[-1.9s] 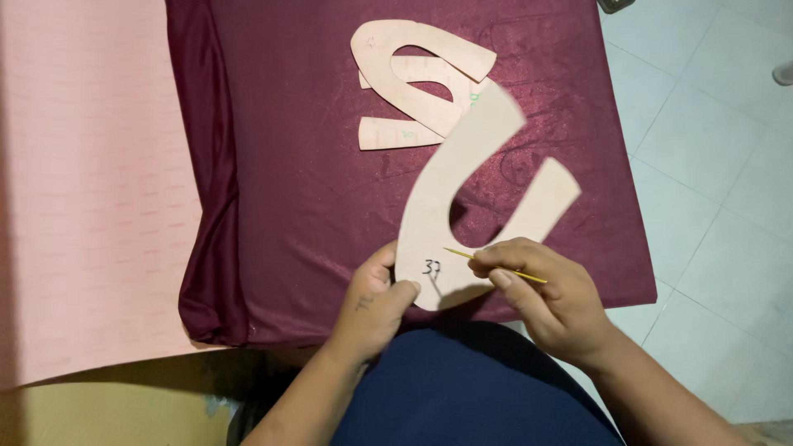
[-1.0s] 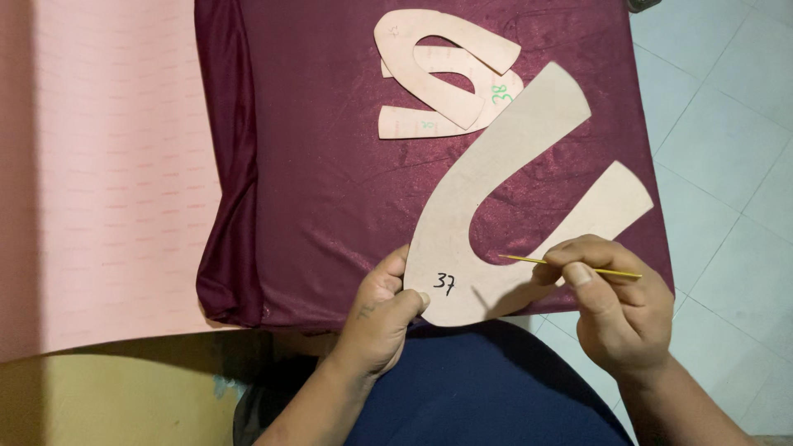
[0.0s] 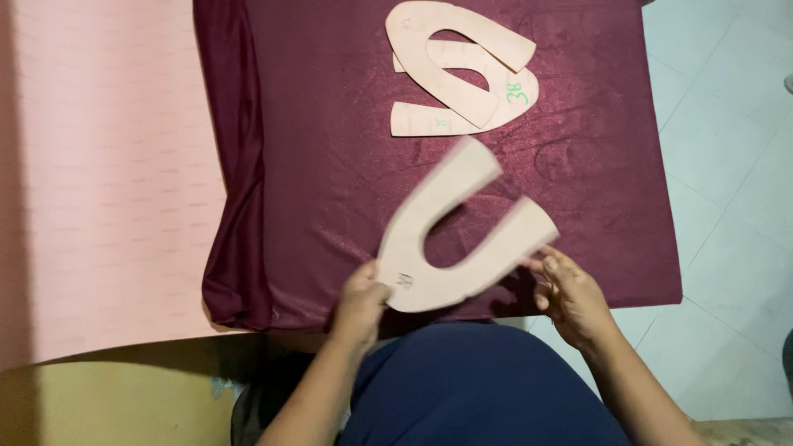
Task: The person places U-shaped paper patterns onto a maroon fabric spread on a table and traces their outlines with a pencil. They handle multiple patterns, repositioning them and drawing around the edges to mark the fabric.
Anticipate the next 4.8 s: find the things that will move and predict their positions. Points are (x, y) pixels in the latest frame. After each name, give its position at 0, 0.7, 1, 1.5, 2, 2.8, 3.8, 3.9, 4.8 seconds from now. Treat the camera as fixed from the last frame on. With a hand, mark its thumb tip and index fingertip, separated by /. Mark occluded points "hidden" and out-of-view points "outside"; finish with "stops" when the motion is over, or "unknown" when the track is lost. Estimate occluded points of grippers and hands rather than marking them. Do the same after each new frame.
pale U-shaped pattern marked 37: (415, 266) (496, 244) (479, 252) (426, 206) stops
thin yellow pencil: (545, 279) (598, 308) (578, 323) (441, 282) (347, 236) (346, 240) (338, 237) (345, 240) (467, 240)
left hand: (393, 289)/(403, 258) (309, 271)/(284, 241) (323, 269)/(302, 236) (334, 261)/(327, 224) stops
right hand: (551, 262)/(537, 252) (603, 282)/(603, 285) (585, 300)/(579, 300) (447, 249)/(430, 273) (343, 233)/(341, 226) (347, 239)/(345, 235) (340, 240)/(334, 232) (343, 241)/(340, 236) (475, 227)/(472, 225)

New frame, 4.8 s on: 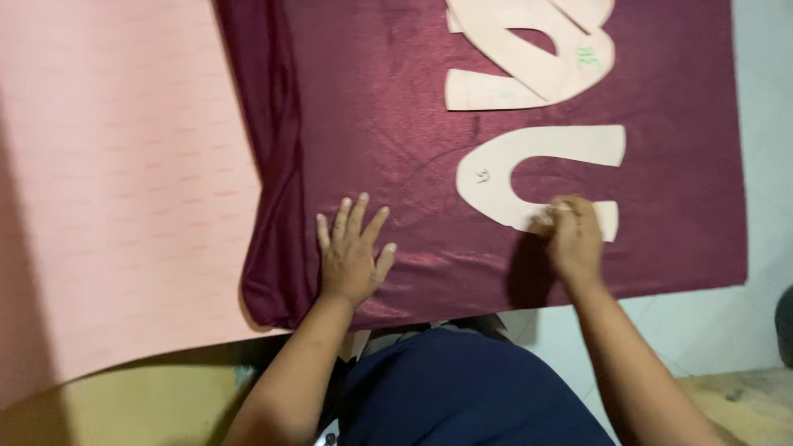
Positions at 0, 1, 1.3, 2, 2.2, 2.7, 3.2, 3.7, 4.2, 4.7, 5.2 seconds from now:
pale U-shaped pattern marked 37: (494, 177) (492, 141) (501, 143) (501, 143) (501, 143) (501, 143) (513, 143) (500, 148) (499, 155) (569, 236) (576, 218)
thin yellow pencil: (551, 213) (684, 243) (681, 243) (672, 243) (689, 238) (681, 236) (716, 238) (765, 280) outside outside outside
left hand: (394, 243)/(386, 203) (527, 249)/(525, 194) (530, 250)/(528, 195) (537, 250)/(534, 195) (536, 249)/(534, 196) (537, 248)/(536, 193) (564, 233)/(541, 195) (548, 219)/(496, 193) (556, 214)/(495, 183) (632, 253)/(585, 261) (631, 236)/(592, 247)
right hand: (564, 199)/(556, 197) (683, 229)/(665, 225) (668, 229)/(653, 221) (661, 233)/(647, 233) (674, 227)/(661, 221) (671, 231)/(660, 224) (699, 229)/(683, 231) (778, 276)/(761, 255) outside outside outside

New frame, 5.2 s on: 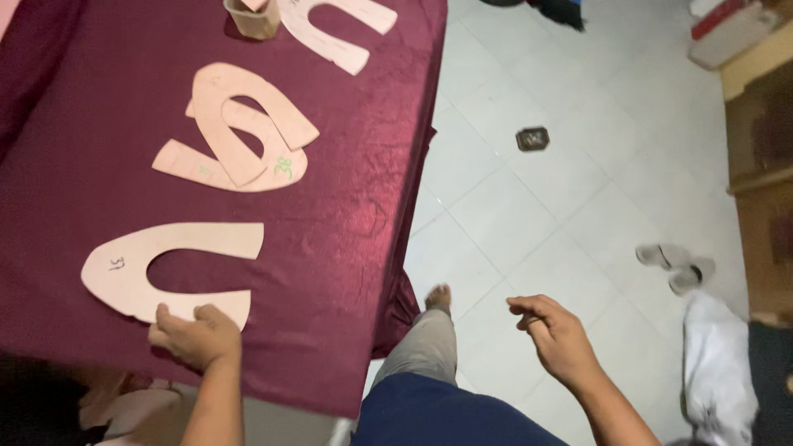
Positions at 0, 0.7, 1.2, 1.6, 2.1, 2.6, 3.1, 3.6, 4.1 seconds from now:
pale U-shaped pattern marked 37: (131, 264) (124, 253) (237, 234) (246, 226) (242, 228) (223, 226) (223, 241) (203, 242) (203, 232)
thin yellow pencil: (530, 317) (467, 140) (360, 79) (352, 24) (345, 18) (302, 185) (278, 254) (196, 279) (192, 270)
left hand: (196, 304)/(149, 300) (181, 287)/(141, 292) (303, 278)/(268, 303) (316, 262)/(286, 271) (313, 263)/(278, 272) (303, 259)/(243, 263) (324, 314)/(291, 315) (261, 389)/(242, 360) (185, 420)/(183, 381)
right hand: (534, 322)/(511, 304) (469, 140)/(456, 143) (351, 88)/(345, 90) (347, 55)/(353, 25) (337, 46)/(353, 10) (301, 213)/(283, 193) (293, 288)/(260, 248) (188, 306)/(186, 267) (176, 291)/(180, 257)

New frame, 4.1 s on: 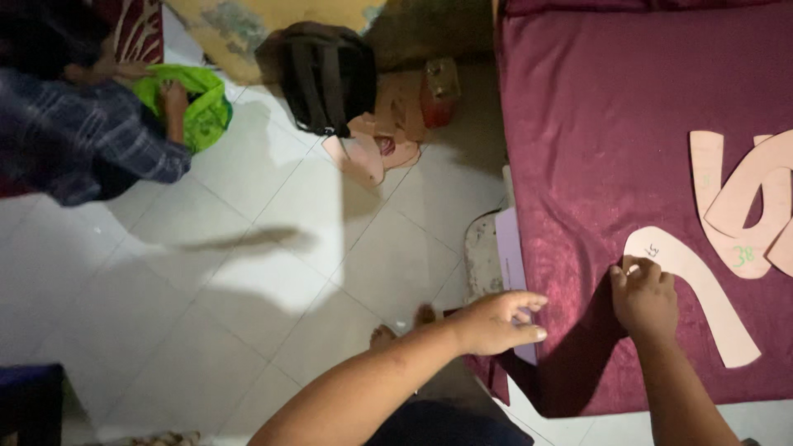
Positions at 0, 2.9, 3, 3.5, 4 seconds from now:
thin yellow pencil: (632, 268) (600, 120) (584, 109) (603, 166) (627, 234)
pale U-shaped pattern marked 39: hidden (399, 120) (419, 109) (630, 170) (627, 197)
pale U-shaped pattern marked 40: hidden (361, 77) (344, 45) (552, 45) (612, 86)
pink U-shaped pattern marked 40 in green: hidden (327, 53) (298, 11) (490, 14) (572, 59)
left hand: (542, 336)/(542, 301) (355, 133)/(354, 134) (344, 123)/(343, 122) (502, 150)/(501, 138) (553, 125)/(542, 109)
right hand: (607, 260)/(635, 249) (583, 129)/(595, 133) (575, 119)/(588, 120) (662, 190)/(620, 186) (607, 222)/(611, 215)

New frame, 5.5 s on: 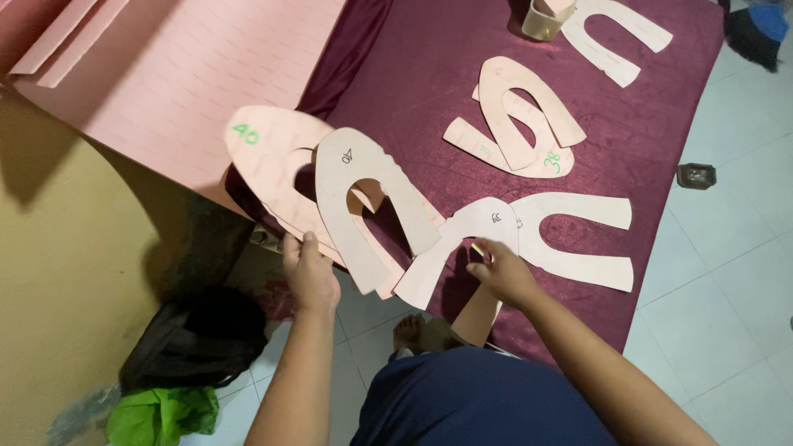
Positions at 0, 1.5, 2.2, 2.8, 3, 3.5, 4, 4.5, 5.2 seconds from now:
thin yellow pencil: (478, 250) (500, 259) (570, 265) (445, 238) (426, 237) (474, 258) (450, 247) (433, 243) (688, 336)
pale U-shaped pattern marked 39: (487, 224) (485, 226) (551, 230) (404, 223) (369, 232) (230, 139) (255, 136) stops
pale U-shaped pattern marked 40: (352, 167) (351, 175) (369, 170) (339, 215) (308, 226) (172, 157) (207, 150) hidden hidden
pink U-shaped pattern marked 41 in green: hidden (426, 180) (426, 180) (426, 180) (361, 157) (398, 169) (344, 140) (235, 158) (277, 148)
pale U-shaped pattern marked 41: hidden hidden hidden (364, 152) (364, 152) (364, 152) (372, 161) (377, 167) (666, 221)
pink U-shaped pattern marked 40 in green: (266, 149) (255, 130) (255, 130) (255, 130) (255, 130) hidden hidden hidden hidden
left hand: (307, 229)/(304, 214) (378, 257)/(332, 237) (381, 251)/(335, 218) (333, 285)/(358, 278) (343, 312)/(348, 292) (249, 198)/(234, 194) (349, 240)/(348, 229) (316, 236)/(266, 236) (538, 310)/(529, 274)
right hand: (467, 266)/(476, 239) (477, 270)/(518, 252) (546, 262)/(555, 266) (434, 246)/(434, 248) (409, 249)/(427, 229) (456, 261)/(463, 263) (437, 254)/(441, 244) (421, 256)/(441, 235) (668, 328)/(657, 324)

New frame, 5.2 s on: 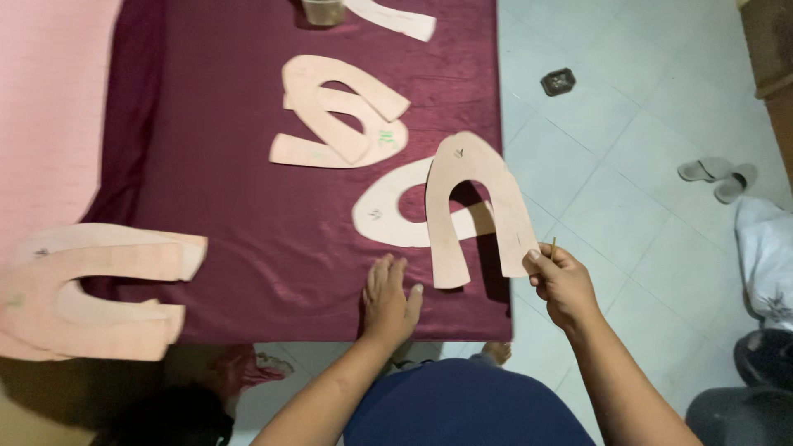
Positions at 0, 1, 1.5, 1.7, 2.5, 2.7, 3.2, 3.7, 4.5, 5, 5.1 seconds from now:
pale U-shaped pattern marked 37: (385, 211) (385, 211) (385, 211) (385, 211) (385, 211) (385, 211) (385, 211) (385, 211) (348, 222) (301, 256) (297, 255)
thin yellow pencil: (551, 249) (573, 129) (452, 29) (437, 31) outside outside outside outside outside outside outside
pale U-shaped pattern marked 38 in black: (384, 16) (384, 16) (384, 16) (384, 16) (384, 16) (384, 16) (384, 16) (384, 16) (384, 16) outside outside
pale U-shaped pattern marked 41: (465, 166) (456, 101) (321, 60) (243, 65) stops
maroon fabric: (273, 124) (273, 124) (273, 124) (273, 124) (390, 125) (399, 118) (402, 116) (395, 118) (268, 119) stops
left hand: (420, 286)/(401, 255) (441, 253)/(402, 241) (421, 246)/(393, 248) (451, 253)/(431, 280) (487, 236)/(495, 229) (492, 231)/(499, 223) (494, 243)/(505, 233) (480, 253)/(482, 246) (438, 237)/(428, 241) (379, 286)/(374, 286) (372, 291)/(367, 293)
right hand: (533, 251)/(527, 249) (568, 144)/(551, 145) (453, 42)/(430, 47) (435, 30)/(425, 37) outside outside outside (468, 11)/(477, 10) outside outside outside

